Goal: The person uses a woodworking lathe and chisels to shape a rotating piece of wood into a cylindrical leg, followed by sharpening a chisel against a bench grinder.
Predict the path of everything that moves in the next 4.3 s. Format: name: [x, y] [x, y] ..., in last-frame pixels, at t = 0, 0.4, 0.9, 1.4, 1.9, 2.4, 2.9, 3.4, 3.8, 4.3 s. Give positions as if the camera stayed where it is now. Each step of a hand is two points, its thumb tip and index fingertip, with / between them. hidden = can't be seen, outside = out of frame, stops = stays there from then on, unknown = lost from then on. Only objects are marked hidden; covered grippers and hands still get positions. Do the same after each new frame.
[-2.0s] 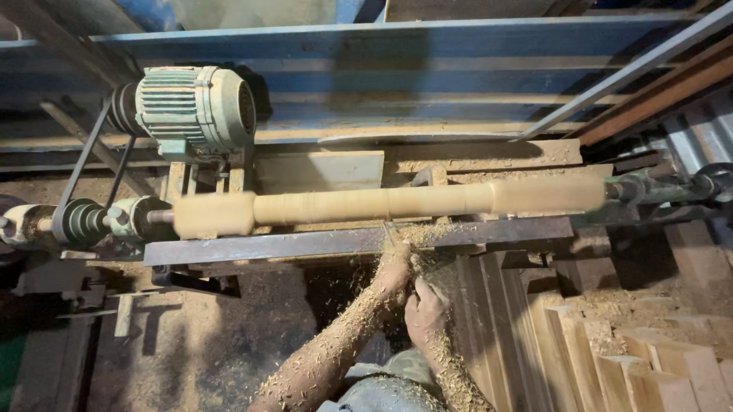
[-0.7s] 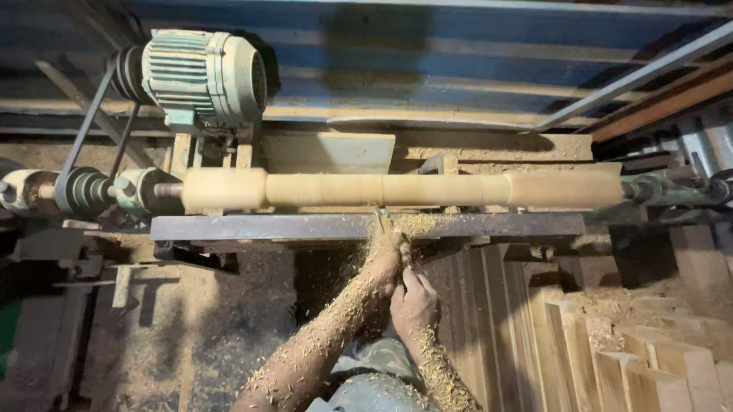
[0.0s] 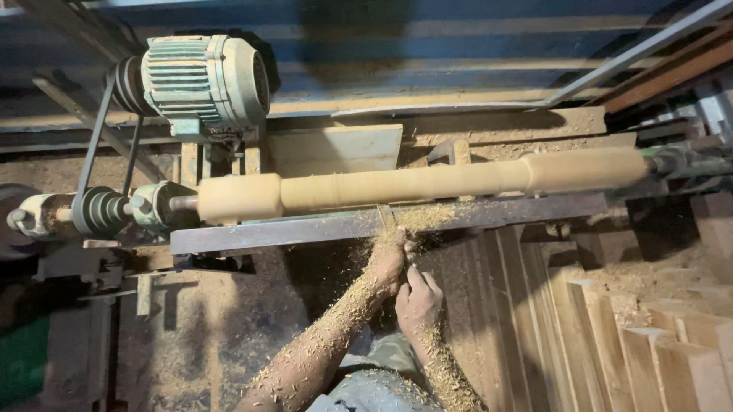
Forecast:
narrow dark steel turning gouge: [397, 238] [395, 238] [392, 239] [389, 240] [384, 243] [379, 245] [374, 247] [438, 256] [475, 270] [479, 250]
left hand: [402, 226]/[408, 236] [402, 225]/[408, 240] [397, 227]/[406, 240] [395, 231]/[404, 243] [388, 232]/[399, 246] [379, 232]/[391, 244] [378, 235]/[389, 247] [379, 282]/[379, 277] [457, 284]/[463, 289] [480, 241]/[490, 252]
right hand: [407, 283]/[410, 267] [405, 280]/[408, 264] [402, 283]/[404, 266] [400, 285]/[401, 269] [394, 286]/[396, 271] [391, 289]/[392, 274] [389, 289]/[389, 274] [439, 281]/[445, 262] [484, 299]/[487, 282] [499, 291]/[499, 279]

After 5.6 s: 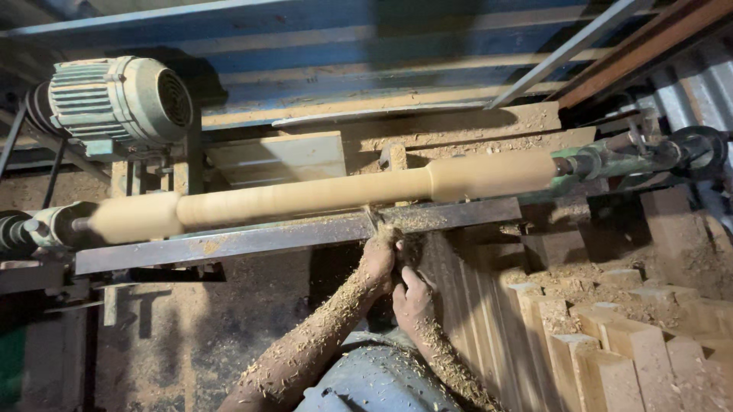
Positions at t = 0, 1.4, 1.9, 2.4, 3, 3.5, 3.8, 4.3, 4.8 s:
narrow dark steel turning gouge: [385, 236] [374, 242] [364, 240] [358, 238] [351, 239] [344, 236] [327, 239] [436, 262] [436, 241]
left hand: [392, 227]/[397, 241] [375, 224]/[385, 237] [370, 222]/[378, 235] [364, 219]/[373, 234] [359, 220]/[368, 233] [349, 218]/[359, 233] [332, 222]/[343, 232] [410, 271]/[418, 276] [441, 232]/[451, 245]
right hand: [401, 282]/[405, 271] [379, 281]/[383, 266] [372, 278]/[374, 263] [363, 279]/[366, 262] [362, 279]/[364, 263] [348, 279]/[351, 259] [343, 281]/[344, 263] [441, 293]/[448, 276] [451, 285]/[453, 270]

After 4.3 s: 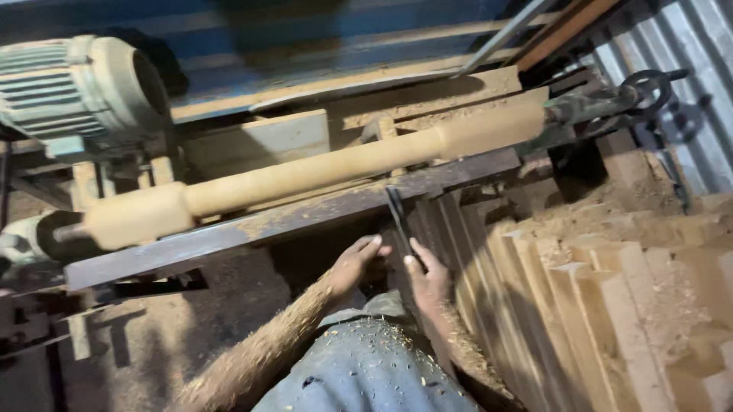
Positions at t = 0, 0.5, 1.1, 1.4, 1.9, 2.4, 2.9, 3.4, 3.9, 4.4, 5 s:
narrow dark steel turning gouge: [403, 227] [403, 205] [401, 201] [401, 198] [399, 202] [388, 202] [380, 201] [345, 202] [369, 216] [632, 348] outside
left hand: [377, 238]/[387, 243] [406, 195]/[418, 207] [405, 191]/[413, 204] [413, 194]/[419, 199] [403, 191]/[409, 202] [396, 195]/[404, 205] [387, 192]/[394, 201] [351, 191]/[363, 203] [333, 222]/[338, 217] [423, 293]/[425, 272] [433, 283]/[439, 267]
right hand: [411, 257]/[417, 239] [421, 248]/[422, 232] [418, 245]/[418, 239] [417, 244]/[419, 229] [414, 248]/[415, 234] [404, 246]/[407, 231] [395, 247]/[396, 234] [364, 248]/[364, 232] [374, 246]/[374, 231] [603, 357]/[626, 356] outside

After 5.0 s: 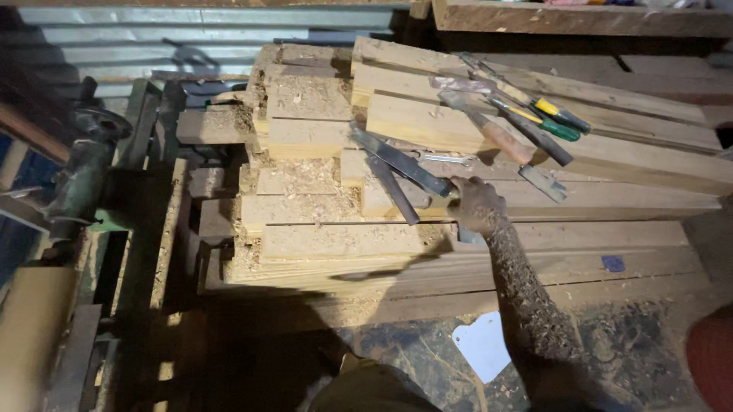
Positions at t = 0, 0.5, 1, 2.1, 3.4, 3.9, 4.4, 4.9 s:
wide flat chisel with wooden handle: [433, 183] [481, 191] [269, 311] outside hidden hidden hidden hidden
left hand: [274, 377]/[261, 363] [282, 355]/[272, 334] [168, 377]/[188, 348] outside unknown
right hand: [449, 207]/[454, 180] [508, 219]/[519, 212] [317, 288]/[312, 268] outside outside unknown

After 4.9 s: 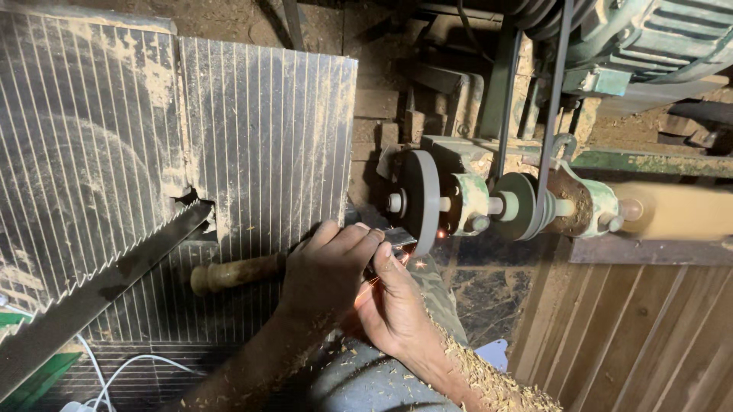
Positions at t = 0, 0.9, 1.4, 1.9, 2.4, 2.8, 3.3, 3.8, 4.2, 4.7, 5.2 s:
wide flat chisel with wooden handle: [304, 259] [301, 254] [298, 248] [288, 254] [290, 252] [286, 256] [283, 250] [286, 245] [282, 245] [280, 251] [276, 248]
left hand: [376, 254]/[376, 234] [382, 261]/[383, 229] [377, 255]/[377, 226] [375, 257]/[377, 228] [372, 257]/[369, 237] [371, 263]/[373, 234] [366, 250]/[363, 233] [370, 251]/[372, 229] [363, 251]/[365, 228] [365, 257]/[367, 227] [358, 257]/[363, 224]

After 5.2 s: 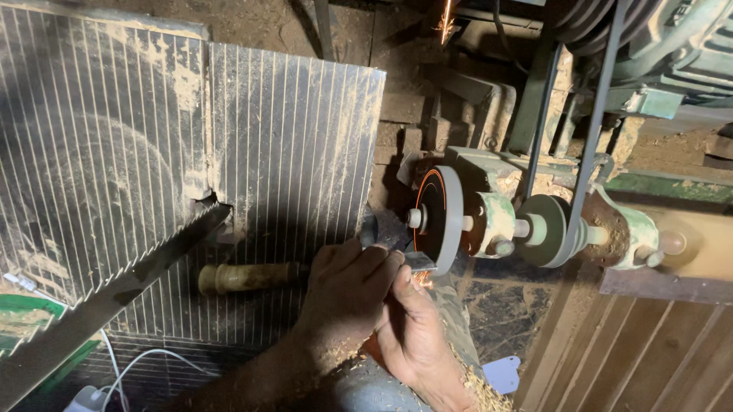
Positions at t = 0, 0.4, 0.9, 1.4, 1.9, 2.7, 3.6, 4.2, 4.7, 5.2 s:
wide flat chisel with wooden handle: [315, 271] [318, 264] [321, 262] [322, 266] [302, 374] outside outside outside outside outside
left hand: [392, 286]/[397, 254] [400, 279]/[402, 251] [399, 274]/[397, 260] [405, 277]/[407, 251] [374, 365]/[389, 334] outside outside outside outside outside
right hand: [411, 269]/[384, 262] [416, 266]/[389, 255] [412, 263]/[388, 254] [421, 267]/[399, 256] [391, 368]/[362, 325] outside outside outside outside outside

